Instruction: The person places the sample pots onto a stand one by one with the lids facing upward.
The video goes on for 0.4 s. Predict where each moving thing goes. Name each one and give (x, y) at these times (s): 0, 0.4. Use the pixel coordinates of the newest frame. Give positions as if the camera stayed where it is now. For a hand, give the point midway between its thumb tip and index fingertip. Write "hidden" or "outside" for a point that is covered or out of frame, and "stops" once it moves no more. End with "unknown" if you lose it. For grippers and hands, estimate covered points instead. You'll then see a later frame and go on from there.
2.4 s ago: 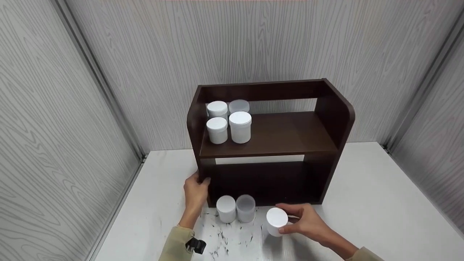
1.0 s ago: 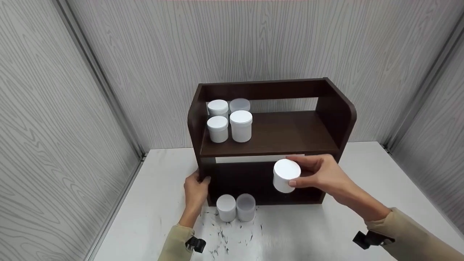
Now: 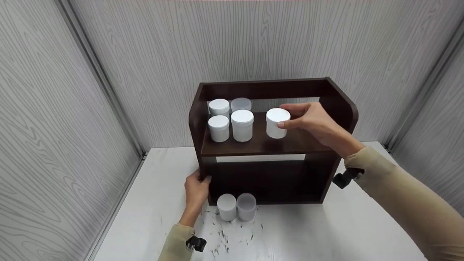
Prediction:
small white lidded pot: (278, 123) (272, 114)
right hand: (274, 113) (269, 104)

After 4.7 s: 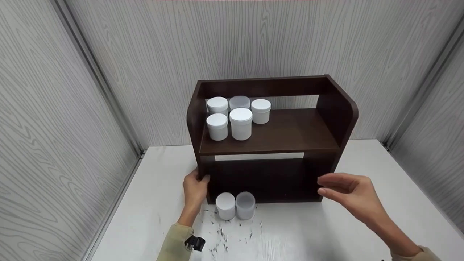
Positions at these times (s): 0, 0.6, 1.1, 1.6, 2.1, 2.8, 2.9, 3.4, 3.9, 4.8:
translucent plastic pot: (245, 205) (245, 205) (245, 205) (245, 205) (245, 205) (245, 205) (245, 206) (246, 206) (249, 209) (253, 212)
right hand: (316, 182) (298, 206) (278, 207) (260, 201) (251, 196) (244, 194) (244, 195) (244, 197) (247, 200) (251, 203)

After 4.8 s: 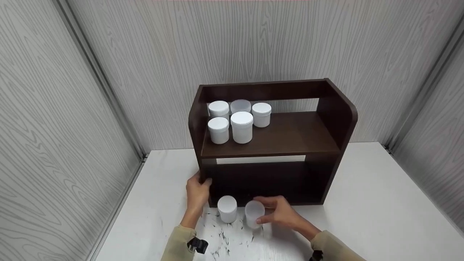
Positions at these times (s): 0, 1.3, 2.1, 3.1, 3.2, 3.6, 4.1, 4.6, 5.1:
translucent plastic pot: (254, 215) (266, 213) (272, 210) (277, 194) (276, 192) (277, 178) (278, 157) (273, 142) (271, 131)
right hand: (252, 206) (263, 204) (269, 200) (274, 183) (275, 181) (276, 166) (277, 146) (272, 129) (268, 119)

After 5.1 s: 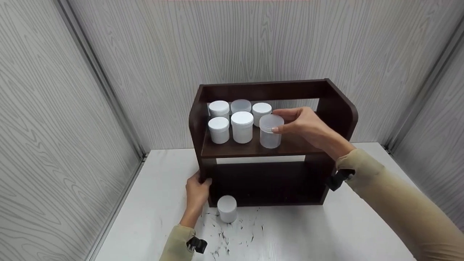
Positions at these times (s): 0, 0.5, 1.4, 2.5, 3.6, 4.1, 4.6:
right hand: (268, 119) (265, 114) (263, 115) (277, 115) (306, 181) (299, 202) (282, 209)

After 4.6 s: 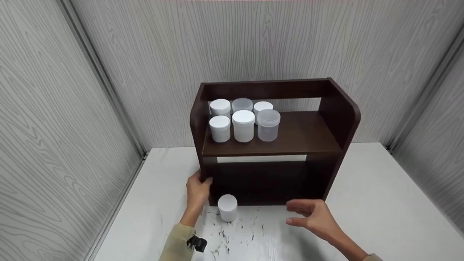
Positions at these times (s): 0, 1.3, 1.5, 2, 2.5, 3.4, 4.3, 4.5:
tall white lidded pot: (228, 207) (228, 207) (228, 207) (228, 208) (231, 209) (236, 210) (249, 210) (252, 211)
right hand: (283, 208) (236, 200) (232, 199) (226, 199) (229, 200) (234, 201) (247, 200) (250, 201)

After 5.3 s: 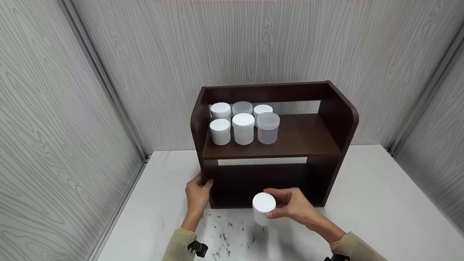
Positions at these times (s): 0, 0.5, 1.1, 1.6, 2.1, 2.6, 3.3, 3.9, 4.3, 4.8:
tall white lidded pot: (264, 209) (271, 202) (277, 192) (285, 176) (291, 155) (293, 141) (294, 133) (292, 128) stops
right hand: (261, 199) (269, 193) (276, 182) (283, 164) (290, 144) (291, 130) (291, 121) (289, 116) stops

